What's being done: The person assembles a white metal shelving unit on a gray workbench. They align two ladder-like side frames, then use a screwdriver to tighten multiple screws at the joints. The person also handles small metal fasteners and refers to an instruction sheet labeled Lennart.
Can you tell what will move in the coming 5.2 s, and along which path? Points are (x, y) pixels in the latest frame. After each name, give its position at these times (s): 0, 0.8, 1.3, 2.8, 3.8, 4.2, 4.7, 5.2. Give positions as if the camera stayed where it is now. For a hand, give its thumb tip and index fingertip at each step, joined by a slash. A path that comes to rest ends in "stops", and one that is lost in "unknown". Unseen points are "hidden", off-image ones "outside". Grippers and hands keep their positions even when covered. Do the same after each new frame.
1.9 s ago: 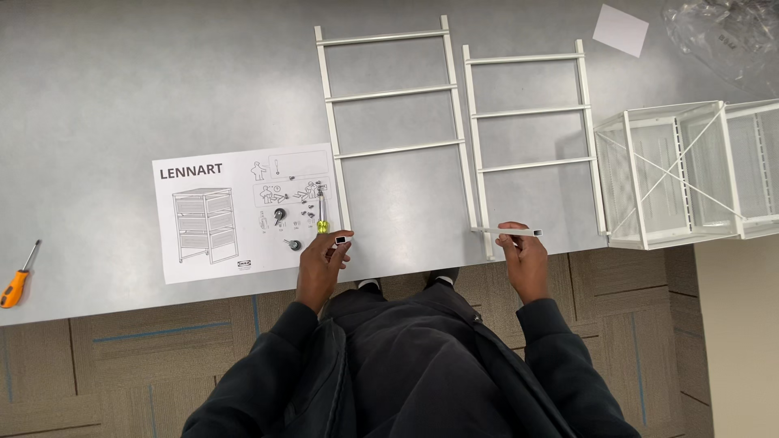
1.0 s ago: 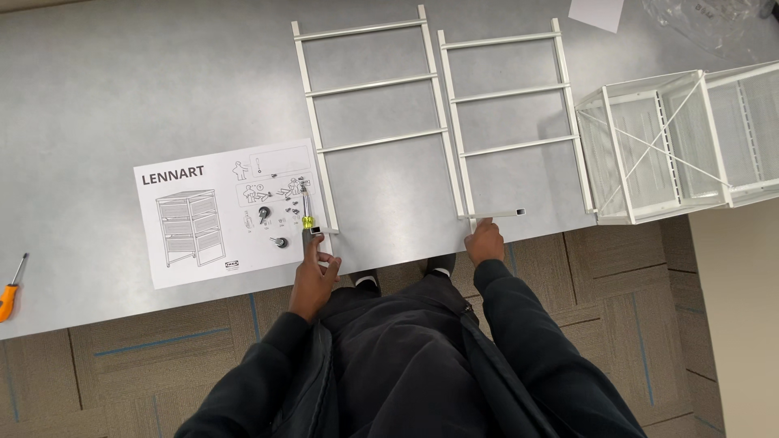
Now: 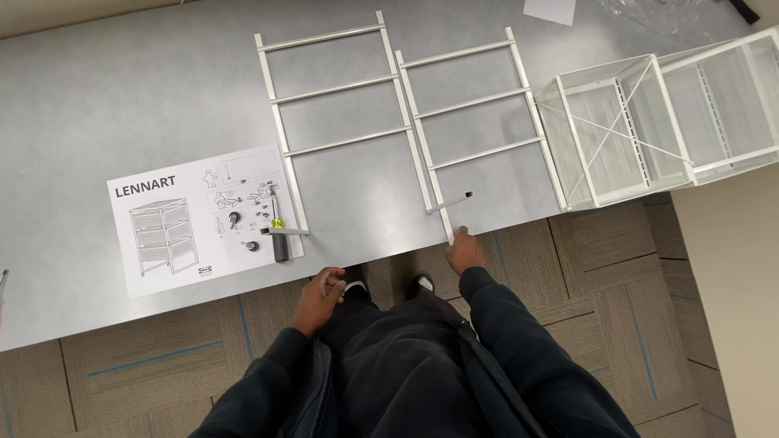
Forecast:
white ladder-like side frame: (478, 122) (520, 40) (586, 81) (463, 17) (324, 11) (327, 20) (322, 32) (307, 40)
left hand: (342, 283)/(344, 273) (383, 287)/(389, 277) (415, 275)/(422, 271) (376, 234)/(376, 232) (270, 203)/(288, 217) (277, 196)/(294, 211) (281, 209)/(298, 223) (275, 222)/(297, 232)
right hand: (452, 244)/(458, 241) (532, 149)/(545, 162) (700, 149)/(667, 183) (611, 186)/(589, 202) (471, 156)/(463, 172) stops

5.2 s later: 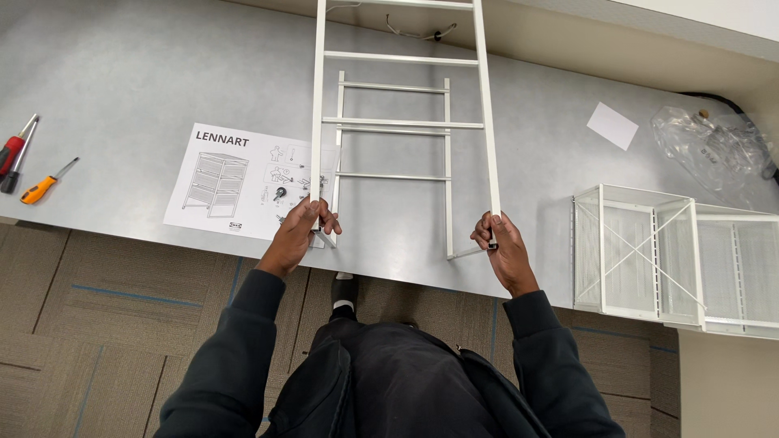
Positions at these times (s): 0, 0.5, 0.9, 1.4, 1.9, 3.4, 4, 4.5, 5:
white ladder-like side frame: (402, 73) (403, 78) (407, 83) (407, 84) (434, 87) (460, 109) (454, 103) stops
white side frame with two crossbars attached: (393, 155) (393, 155) (393, 155) (397, 156) (409, 156) (427, 156) stops
yellow-green and black screwdriver: (312, 214) (312, 214) (312, 214) (312, 214) (312, 214) (318, 217) (327, 207) (366, 183) (381, 223)
left hand: (315, 200)/(327, 217) (318, 207)/(327, 222) (320, 206)/(327, 220) (320, 206)/(328, 219) (343, 206)/(354, 213) (320, 230)/(311, 220) (326, 216)/(324, 208) (356, 208)/(352, 196) (309, 244)/(314, 237)
right hand: (495, 214)/(486, 226) (495, 217)/(487, 228) (493, 225)/(487, 234) (486, 229)/(484, 236) (509, 236)/(508, 242) (544, 234)/(532, 240) (509, 240)/(532, 231) (363, 221)/(368, 197) (385, 258)/(378, 240)

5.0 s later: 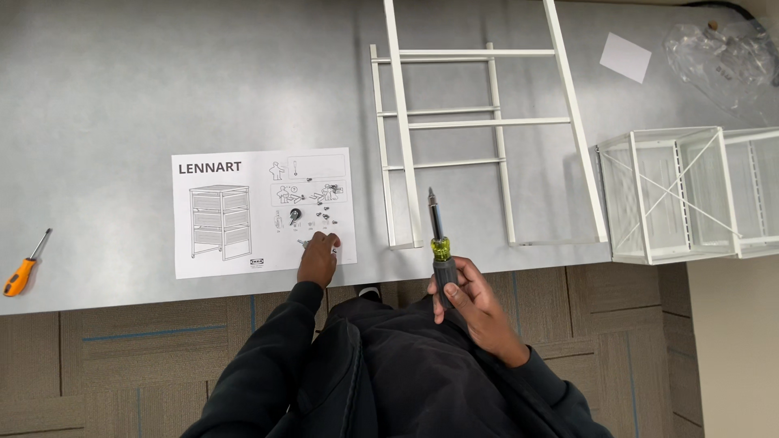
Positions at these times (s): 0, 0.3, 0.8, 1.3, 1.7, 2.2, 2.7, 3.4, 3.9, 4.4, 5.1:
yellow-green and black screwdriver: (441, 248) (435, 263) (449, 277) (440, 299) (440, 301) (431, 296) (426, 293) (412, 289) (410, 289) (422, 290) (430, 298)
small metal screw: hidden hidden hidden (411, 262) (407, 266) (400, 257) (404, 250) (400, 237) (402, 235) (412, 238) hidden
left hand: (332, 255)/(336, 247) (333, 257)/(334, 249) (361, 252)/(361, 249) (405, 261)/(408, 255) (400, 262)/(404, 255) (395, 254)/(398, 245) (400, 248)/(403, 240) (399, 238)/(406, 234) (387, 232)/(395, 235) (415, 227)/(422, 226) (423, 234)/(428, 231)
right hand: (451, 283)/(436, 263) (449, 297)/(436, 275) (459, 308)/(448, 288) (455, 326)/(450, 308) (454, 329)/(452, 309) (442, 321)/(442, 303) (440, 315)/(428, 305) (422, 313)/(408, 304) (420, 314)/(403, 304) (420, 319)/(430, 303) (439, 317)/(428, 319)

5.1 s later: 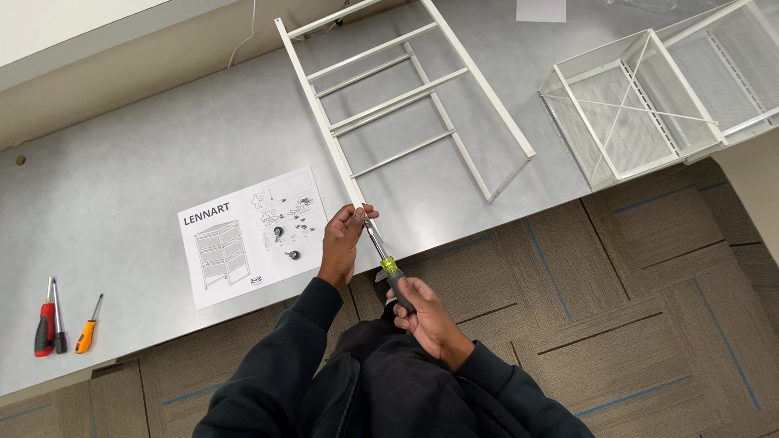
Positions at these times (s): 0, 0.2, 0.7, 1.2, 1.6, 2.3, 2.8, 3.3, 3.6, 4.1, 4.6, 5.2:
right hand: (401, 279)/(395, 286) (396, 288)/(402, 289) (411, 274)/(390, 291) (399, 286)/(401, 289) (398, 286)/(401, 290) (407, 278)/(399, 288) (404, 278)/(397, 289) (401, 283)/(400, 290) (399, 286)/(401, 289) (406, 276)/(390, 294) (407, 276)/(387, 292) (397, 274)/(376, 288)

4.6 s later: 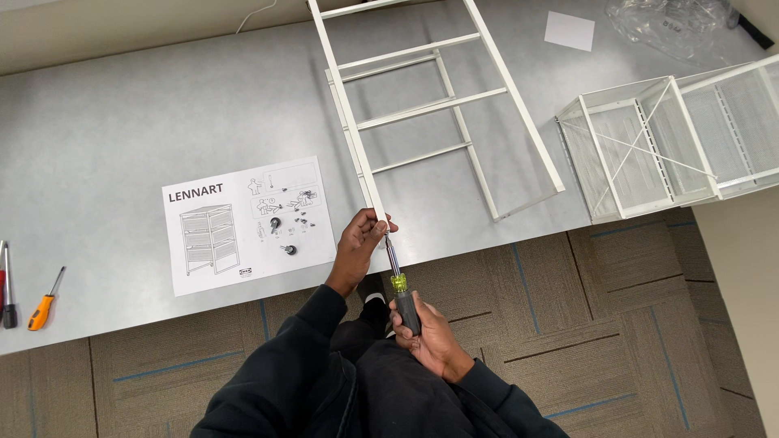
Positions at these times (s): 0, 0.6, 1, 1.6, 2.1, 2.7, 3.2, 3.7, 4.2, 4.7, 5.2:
yellow-green and black screwdriver: (399, 282) (393, 280) (412, 274) (436, 264) (477, 263) (544, 264) (558, 262) (555, 250) (560, 248) (564, 247) (557, 243)
small metal screw: hidden hidden hidden hidden hidden (513, 232) (535, 227) (529, 208) (537, 205) (537, 208) (533, 201)
left hand: (384, 224)/(385, 223) (382, 219)/(379, 222) (331, 231)/(332, 226) (322, 234)/(325, 230) (353, 261)/(356, 267) (512, 227)/(512, 225) (530, 222)/(531, 221) (527, 208)/(526, 208) (537, 203)/(534, 200) (538, 206)/(537, 203) (533, 201)/(538, 202)
right hand: (414, 292)/(391, 306) (405, 290)/(382, 301) (413, 294)/(409, 298) (437, 281)/(436, 285) (486, 280)/(475, 277) (558, 282)/(540, 275) (568, 279)/(557, 280) (566, 263)/(549, 269) (568, 263)/(565, 266) (576, 256)/(569, 268) (566, 253)/(558, 267)

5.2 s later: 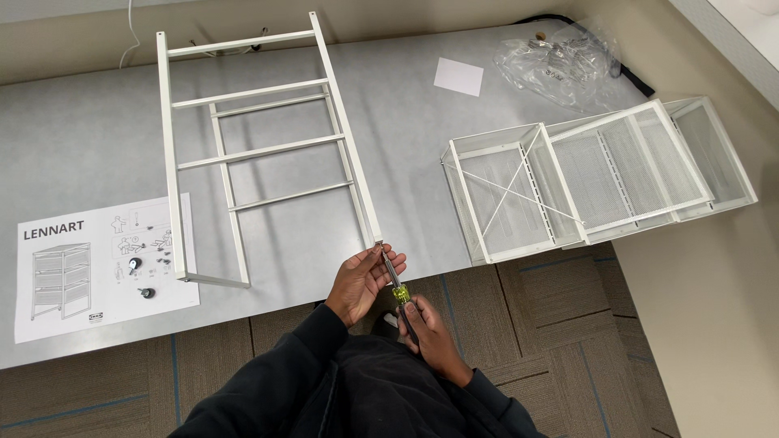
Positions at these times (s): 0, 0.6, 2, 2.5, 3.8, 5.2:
yellow-green and black screwdriver: (400, 293) (401, 288) (407, 274) stops
left hand: (379, 249)/(389, 250) (381, 241)/(391, 244) (391, 213)/(392, 204) stops
right hand: (406, 305)/(402, 318) (401, 301)/(397, 311) (410, 292)/(415, 295) (424, 280)/(398, 294) (421, 286)/(411, 294) (405, 293)/(413, 292)

